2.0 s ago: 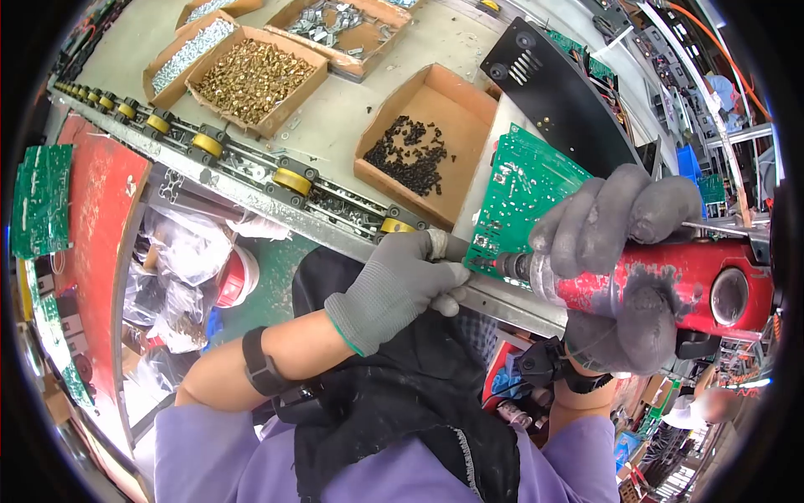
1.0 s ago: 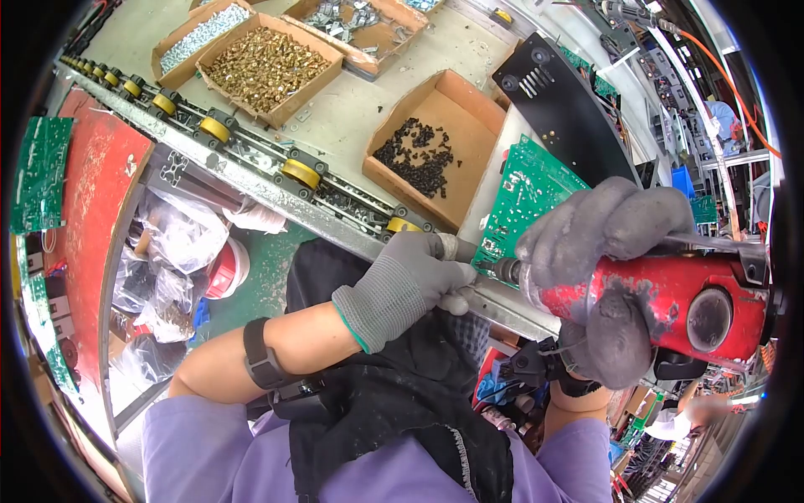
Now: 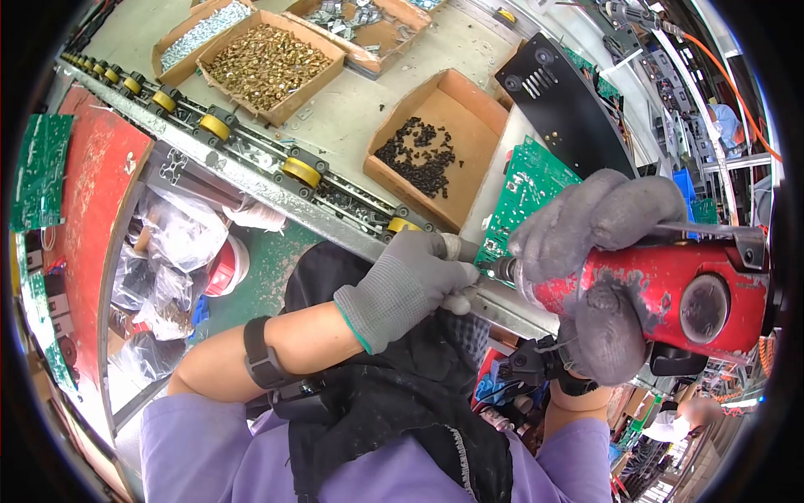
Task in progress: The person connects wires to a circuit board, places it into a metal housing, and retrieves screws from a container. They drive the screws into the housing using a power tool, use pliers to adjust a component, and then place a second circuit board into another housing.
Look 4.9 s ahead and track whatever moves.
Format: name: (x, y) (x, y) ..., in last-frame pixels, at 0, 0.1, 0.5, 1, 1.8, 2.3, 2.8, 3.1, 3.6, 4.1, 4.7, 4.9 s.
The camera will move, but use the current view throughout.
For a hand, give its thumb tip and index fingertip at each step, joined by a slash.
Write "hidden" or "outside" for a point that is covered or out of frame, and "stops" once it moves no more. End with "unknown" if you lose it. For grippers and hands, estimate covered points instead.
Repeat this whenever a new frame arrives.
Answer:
red pneumatic screwdriver: (647, 289) (646, 286) (644, 274) (657, 271) (623, 411) (608, 431) (622, 443) (632, 452) (697, 347) (676, 254) (648, 228) (645, 238)
green-handled pliers: hidden hidden hidden hidden hidden hidden (627, 367) (619, 380) (430, 282) (426, 285) (419, 262) (420, 264)
small metal bracket: hidden hidden (477, 249) hidden hidden hidden hidden hidden (487, 271) stops
left hand: (482, 266)/(474, 274) (475, 272)/(474, 271) (465, 232)/(463, 260) (467, 271)/(460, 275) (479, 109)/(476, 95) (664, 378)/(668, 354) (642, 356)/(606, 398) (608, 389)/(596, 379) (374, 317)/(380, 296) (371, 315)/(378, 296) (370, 266)/(385, 250) (372, 272)/(381, 256)

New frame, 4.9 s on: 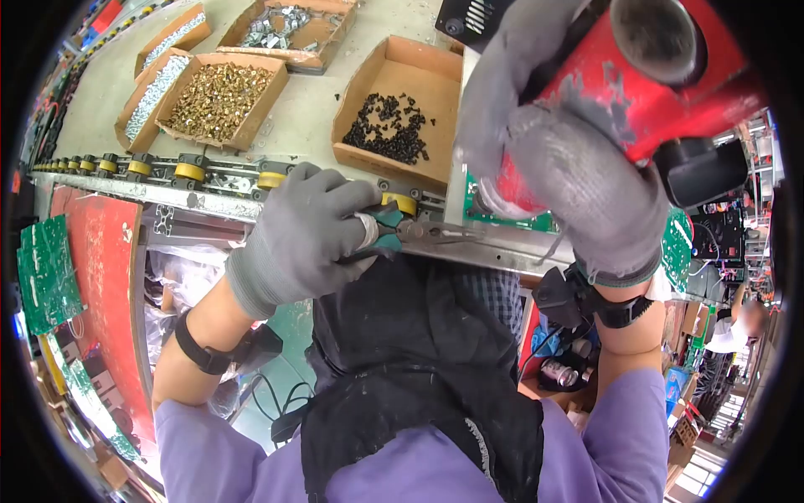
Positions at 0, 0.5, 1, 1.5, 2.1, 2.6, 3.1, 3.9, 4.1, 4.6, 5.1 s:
red pneumatic screwdriver: (603, 94) (608, 83) (608, 78) (725, 204) (726, 212) (731, 148) (727, 93) (732, 262) (747, 279) (736, 259) (727, 252)
green-handled pliers: (403, 231) (404, 224) (402, 218) (279, 119) (307, 112) stops
small black screw: hidden hidden hidden hidden hidden (494, 100) (511, 49) (631, 151) (679, 213) (684, 242) (672, 246)
left hand: (362, 254)/(362, 236) (358, 246)/(364, 227) (360, 240)/(355, 224) (278, 130)/(269, 115) (403, 121)/(395, 113) (460, 73)/(468, 87) (455, 61)/(464, 109) (308, 34)/(295, 25) (313, 9)/(306, 16) (594, 161)/(564, 152) (596, 289)/(593, 284)
right hand: (518, 115)/(504, 38) (529, 102)/outside (586, 112)/outside unknown

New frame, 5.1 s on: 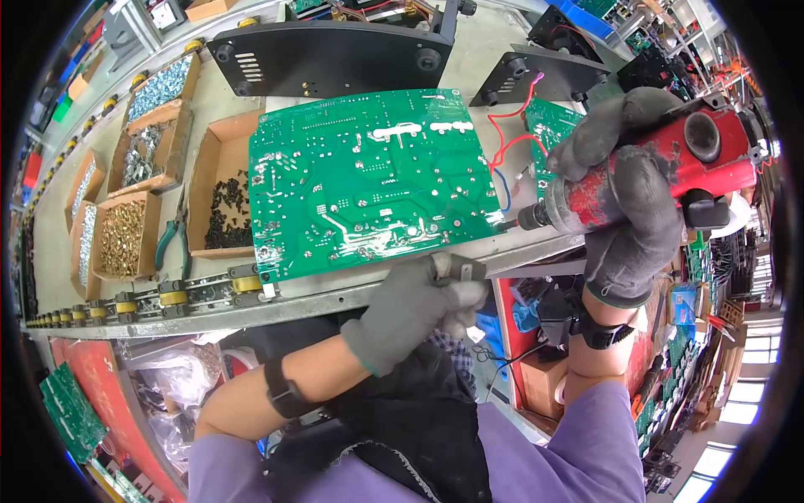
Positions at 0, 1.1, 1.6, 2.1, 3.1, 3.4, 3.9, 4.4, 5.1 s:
red pneumatic screwdriver: (634, 180) (620, 174) (617, 174) (621, 174) (625, 173) (680, 223) (677, 209) (225, 167) (62, 307)
small metal bracket: (466, 270) (494, 242) (496, 241) (497, 239) stops
small black screw: (495, 228) (480, 224) (478, 223) (480, 222) (478, 221) hidden hidden hidden hidden
small black screw: hidden hidden hidden hidden hidden hidden hidden (222, 202) (150, 209)
left hand: (473, 291)/(478, 279) (508, 242)/(511, 252) (510, 243)/(513, 253) (513, 238)/(516, 250) (518, 238)/(521, 254) (301, 285)/(335, 282) (240, 239)/(242, 225) (172, 186)/(228, 220) (200, 174)/(242, 185)
right hand: (630, 169)/(627, 94) (630, 172)/(615, 93) (629, 170)/(610, 92) (630, 175)/(614, 89) (624, 182)/(611, 79) (732, 230)/(730, 139) unknown

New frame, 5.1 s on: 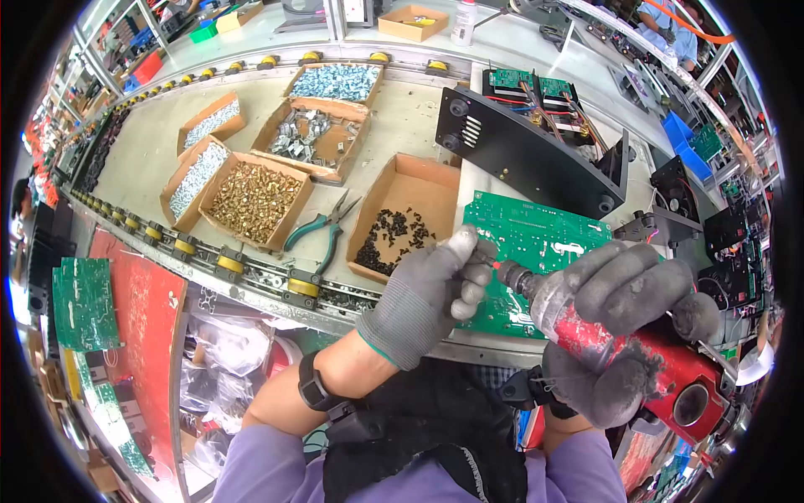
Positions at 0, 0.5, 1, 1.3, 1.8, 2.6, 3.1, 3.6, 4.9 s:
red pneumatic screwdriver: (618, 352) (667, 332) (717, 387) (726, 360) (711, 329) (686, 311) (695, 308) stops
small metal bracket: hidden hidden hidden (420, 165) (636, 358) (633, 345) (631, 340) (632, 337) (634, 333)
small black screw: (486, 260) (538, 246) (633, 303) (670, 329) (656, 330) (648, 326) stops
left hand: (463, 226)/(487, 251) (405, 166)/(402, 182) (334, 143)/(328, 138) (445, 139)/(420, 136) (612, 394)/(607, 394) (617, 368)/(614, 362) (622, 354)/(614, 357) (623, 349)/(612, 351) (626, 345)/(609, 347)
right hand: (638, 402)/(695, 299) (699, 354)/(699, 313) unknown

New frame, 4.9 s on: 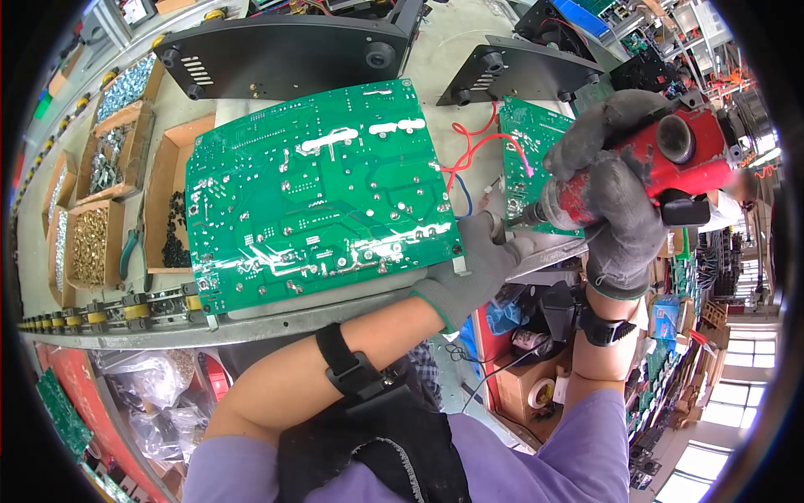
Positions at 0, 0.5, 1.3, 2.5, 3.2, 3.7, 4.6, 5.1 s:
red pneumatic screwdriver: (624, 174) (638, 179) (631, 181) (700, 265) outside hidden hidden hidden
small black screw: hidden hidden hidden hidden hidden hidden (63, 256) (79, 235)
left hand: (522, 244)/(494, 254) (529, 242)/(488, 251) (526, 241)/(492, 250) (445, 393)/(433, 381) (192, 247)/(194, 231) (158, 195)/(159, 199) (121, 198)/(164, 205) (101, 200)/(164, 180)
right hand: (600, 167)/(608, 99) (615, 169)/(624, 105) (603, 179)/(618, 114) (682, 249)/(679, 224) unknown

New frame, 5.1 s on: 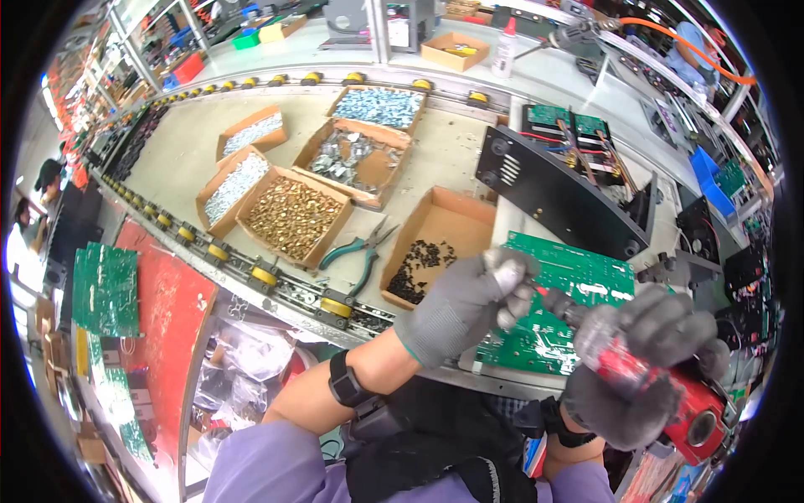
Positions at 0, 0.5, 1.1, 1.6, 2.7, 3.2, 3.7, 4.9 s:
red pneumatic screwdriver: (634, 373) (691, 389) (700, 447) (696, 469) (718, 431) (722, 410) stops
small metal bracket: hidden hidden (331, 140) hidden hidden (602, 415) (622, 420) (643, 414)
small black screw: (529, 284) (625, 298) (674, 379) (678, 399) stops
left hand: (515, 260)/(534, 269) (346, 163)/(338, 160) (328, 140)/(330, 131) (592, 454)/(611, 438) (524, 387)/(544, 383) (591, 422)/(600, 417) (617, 429)/(621, 426) (641, 425)/(636, 428)
right hand: (669, 406)/(679, 347) (715, 422)/(725, 392) unknown

